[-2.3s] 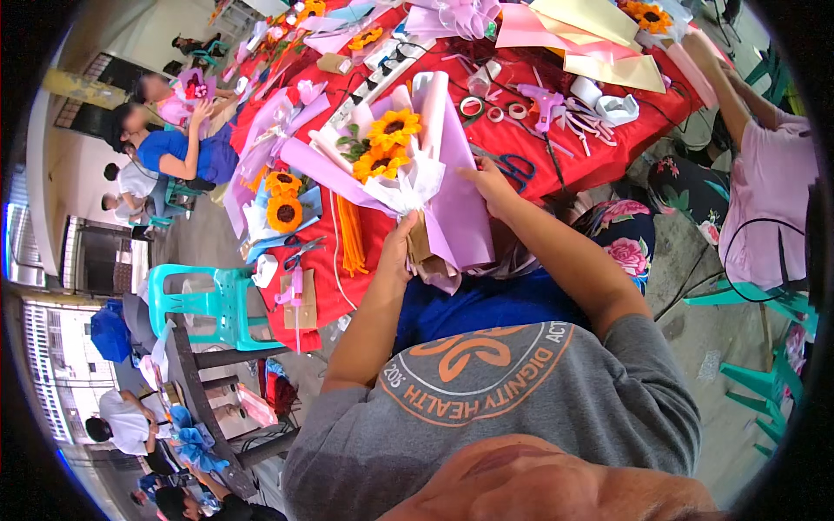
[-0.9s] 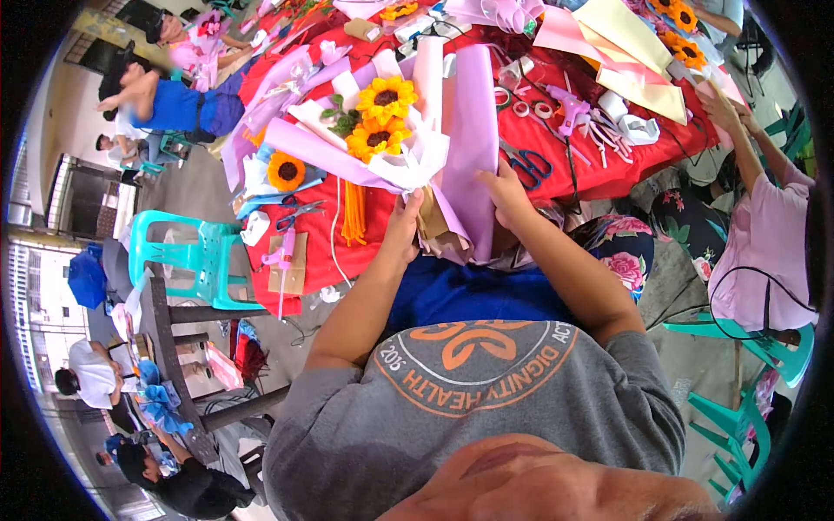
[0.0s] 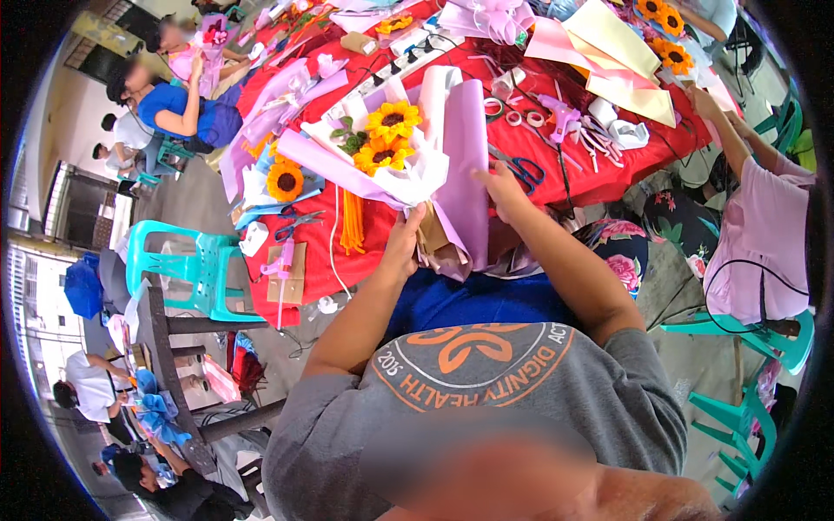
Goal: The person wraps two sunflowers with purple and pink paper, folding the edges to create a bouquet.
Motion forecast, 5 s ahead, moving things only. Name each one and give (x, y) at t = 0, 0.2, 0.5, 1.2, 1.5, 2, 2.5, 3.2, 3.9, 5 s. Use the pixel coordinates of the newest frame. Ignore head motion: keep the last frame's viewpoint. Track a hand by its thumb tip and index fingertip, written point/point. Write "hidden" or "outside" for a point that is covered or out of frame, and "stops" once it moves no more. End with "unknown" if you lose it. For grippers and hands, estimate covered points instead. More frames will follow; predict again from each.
sunflower bouquet wrapped in purple, pink and white paper: (387, 160) (388, 160) (392, 162) (404, 156) (393, 155) (374, 185) (528, 232) (516, 274) (514, 259) (493, 247)
folded purple and pink wrapping paper sheet: (465, 172) (469, 170) (469, 174) (473, 174) (474, 164) (534, 68) (542, 75) (557, 156) (554, 131) (519, 139)
left hand: (423, 206)/(422, 198) (421, 209)/(427, 202) (422, 211)/(425, 207) (430, 210)/(429, 199) (426, 215)/(425, 200) (415, 222)/(401, 189) (421, 171)/(392, 127) (424, 192)/(397, 154) (415, 175)/(395, 138) (407, 180)/(381, 148)
right hand: (476, 171)/(483, 164) (475, 142)/(480, 138) (479, 141)/(483, 133) (473, 155)/(477, 147) (474, 147)/(476, 136) (500, 143)/(493, 105) (565, 129)/(539, 107) (580, 146)/(555, 133) (554, 95)/(523, 76) (554, 121)/(541, 116)

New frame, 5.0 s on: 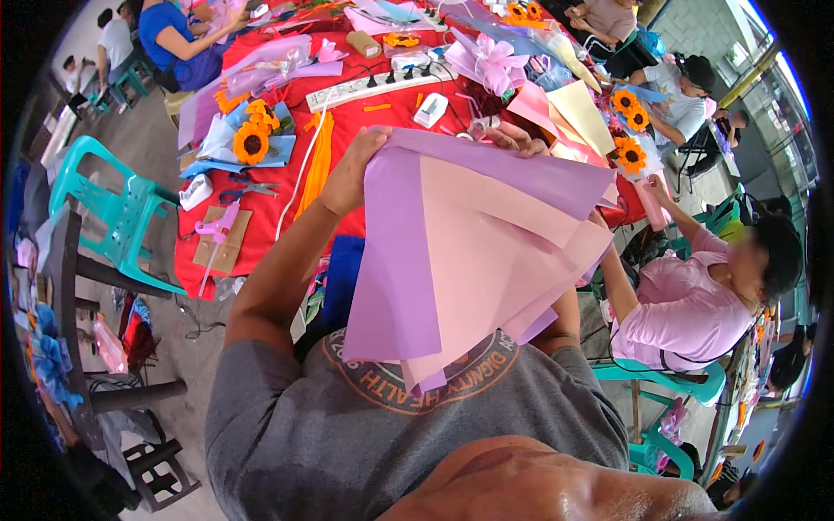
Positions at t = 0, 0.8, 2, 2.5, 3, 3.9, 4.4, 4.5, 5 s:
sunflower bouquet wrapped in purple, pink and white paper: (453, 254) (468, 249) (382, 143) (373, 163) (374, 162) (342, 132) (339, 126) (327, 128) (334, 135)
folded purple and pink wrapping paper sheet: (508, 169) (506, 158) (463, 173) (434, 199) (433, 192) (464, 143) (460, 143) (463, 138) (472, 138)
left hand: (391, 175)/(388, 137) (400, 151)/(415, 122) (398, 215)/(395, 195) (387, 214)/(390, 215) (387, 208)/(394, 210) (386, 216)/(379, 192) (378, 214)/(374, 192) (377, 214)/(374, 190) (385, 223)/(380, 194)
right hand: (540, 165)/(533, 158) (530, 159)/(523, 148) (465, 162)/(475, 140) (437, 202)/(444, 187) (435, 202)/(446, 185) (451, 205)/(466, 177) (456, 169)/(464, 142) (459, 169)/(466, 141) (462, 170)/(471, 147)

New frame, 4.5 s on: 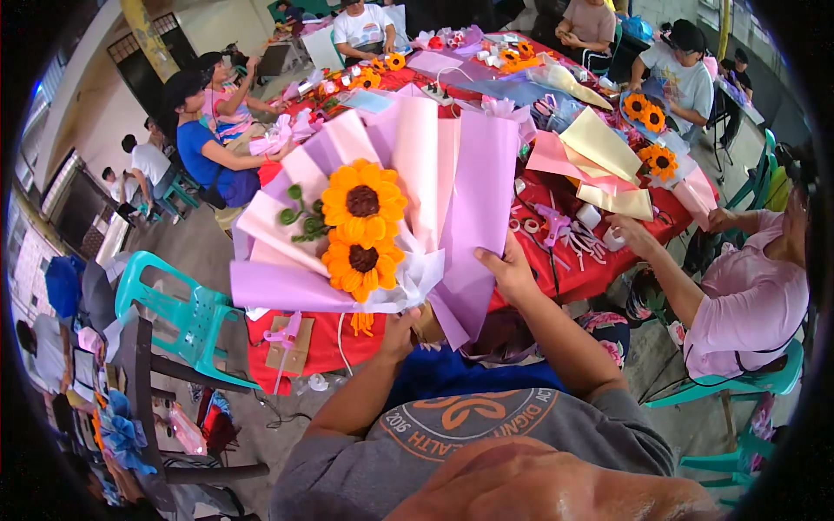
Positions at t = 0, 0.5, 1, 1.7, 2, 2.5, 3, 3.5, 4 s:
sunflower bouquet wrapped in purple, pink and white paper: (354, 241) (362, 246) (362, 249) (378, 255) stops
folded purple and pink wrapping paper sheet: (476, 221) (484, 220) (484, 218) (458, 255) (453, 261) stops
left hand: (417, 310)/(413, 286) (425, 316)/(417, 290) (424, 317)/(414, 292) (403, 297)/(414, 291) (404, 295)/(413, 288) (401, 294)/(412, 290) (403, 296)/(413, 290) (407, 293)/(420, 292) (399, 299)/(417, 298)
right hand: (479, 253)/(481, 223) (481, 254)/(485, 229) (485, 254)/(489, 226) (475, 268)/(477, 252) (537, 254)/(543, 240) (545, 257)/(552, 236) (519, 272)/(522, 264) (474, 279)/(478, 275) (472, 282)/(473, 277)

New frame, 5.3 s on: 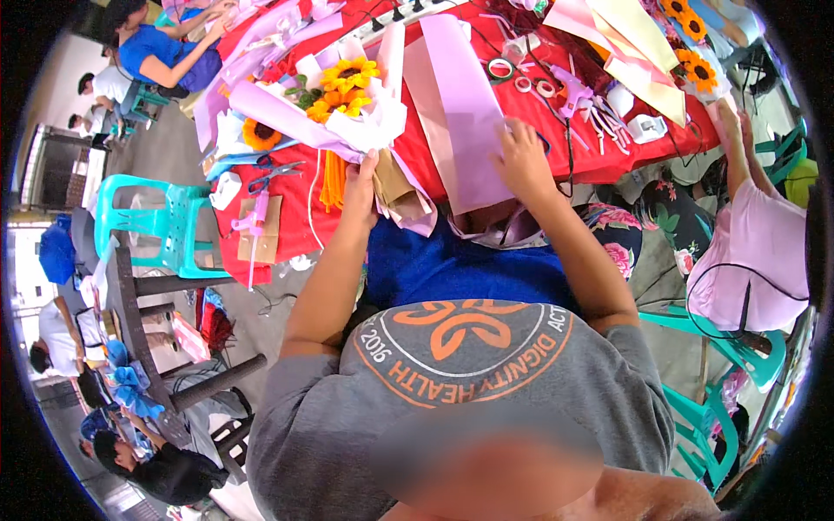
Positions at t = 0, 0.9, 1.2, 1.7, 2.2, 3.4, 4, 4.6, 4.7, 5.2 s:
sunflower bouquet wrapped in purple, pink and white paper: (345, 117) (364, 112) stops
folded purple and pink wrapping paper sheet: (459, 117) (467, 109) (486, 105) (487, 135) (476, 130) (476, 136) (472, 131) (475, 125) (476, 122) (472, 129)
left hand: (375, 152)/(380, 148) (436, 163)/(416, 162) (459, 128)/(448, 156) (466, 137)/(444, 88) (442, 152)/(413, 122) (429, 129)/(408, 112) (445, 157)/(447, 138) (443, 152)/(444, 130) (440, 155)/(443, 136) (447, 160)/(443, 139)
right hand: (497, 156)/(502, 122) (499, 176)/(490, 155) (545, 141)/(537, 117) (481, 226)/(467, 198) (469, 230)/(456, 198) (511, 170)/(515, 151) (471, 204)/(466, 178) (478, 190)/(480, 180) (477, 183)/(479, 178) (472, 166)/(478, 164)

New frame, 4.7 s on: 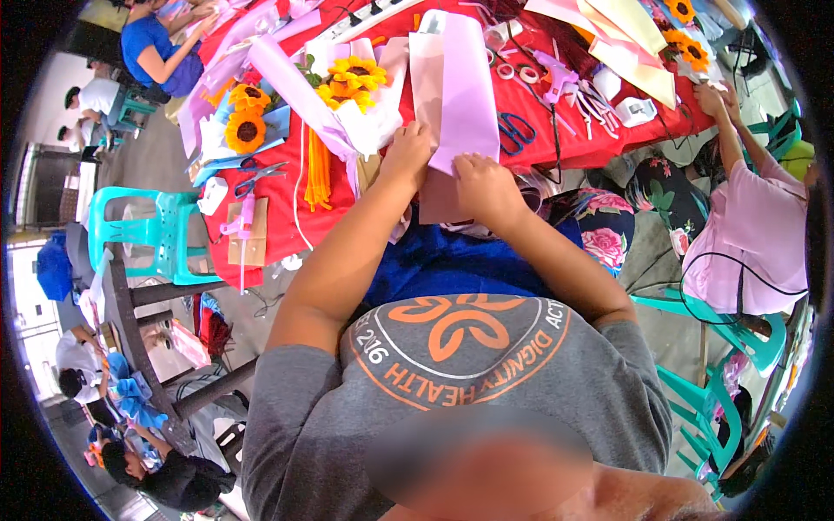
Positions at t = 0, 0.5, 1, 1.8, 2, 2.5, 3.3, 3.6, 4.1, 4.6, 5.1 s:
folded purple and pink wrapping paper sheet: (459, 112) (456, 118) (462, 117) (477, 127) (475, 129) (464, 132) (450, 121) (455, 119) (449, 122) (448, 121) (477, 121)
left hand: (425, 147)/(427, 127) (432, 151)/(427, 131) (439, 153)/(427, 129) (426, 126)/(408, 109) (431, 121)/(416, 117) (431, 135)/(426, 133) (435, 113)/(445, 129) (446, 130)/(440, 132) (438, 122)/(437, 126) (427, 130)/(419, 118) (424, 130)/(417, 118)
right hand: (462, 173)/(464, 168) (456, 156)/(462, 154) (441, 137)/(445, 129) (466, 132)/(470, 135) (464, 139)/(466, 140) (454, 152)/(460, 156) (456, 146)/(457, 142) (453, 140)/(455, 137) (463, 138)/(466, 134) (464, 132)/(461, 133) (558, 135)/(554, 129)

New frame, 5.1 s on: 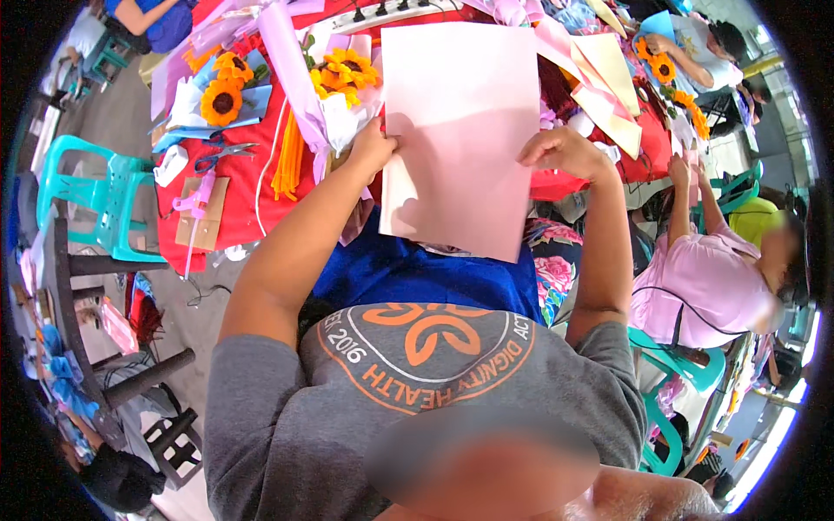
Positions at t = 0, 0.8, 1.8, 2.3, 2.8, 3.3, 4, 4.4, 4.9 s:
folded purple and pink wrapping paper sheet: (459, 141) (431, 149) (429, 150) (435, 150) (434, 151) (426, 148) stops
left hand: (403, 140)/(397, 127) (400, 150)/(398, 135) (400, 151)/(396, 139) (401, 149)/(399, 135) (416, 167)/(410, 134) (411, 160)/(411, 139) (403, 154)/(405, 147) stops
right hand: (535, 167)/(531, 162) (436, 153)/(429, 154) (431, 157)/(427, 159) (433, 155)/(434, 151) (435, 155)/(436, 154) (429, 151)/(431, 150) (423, 155)/(418, 152) stops

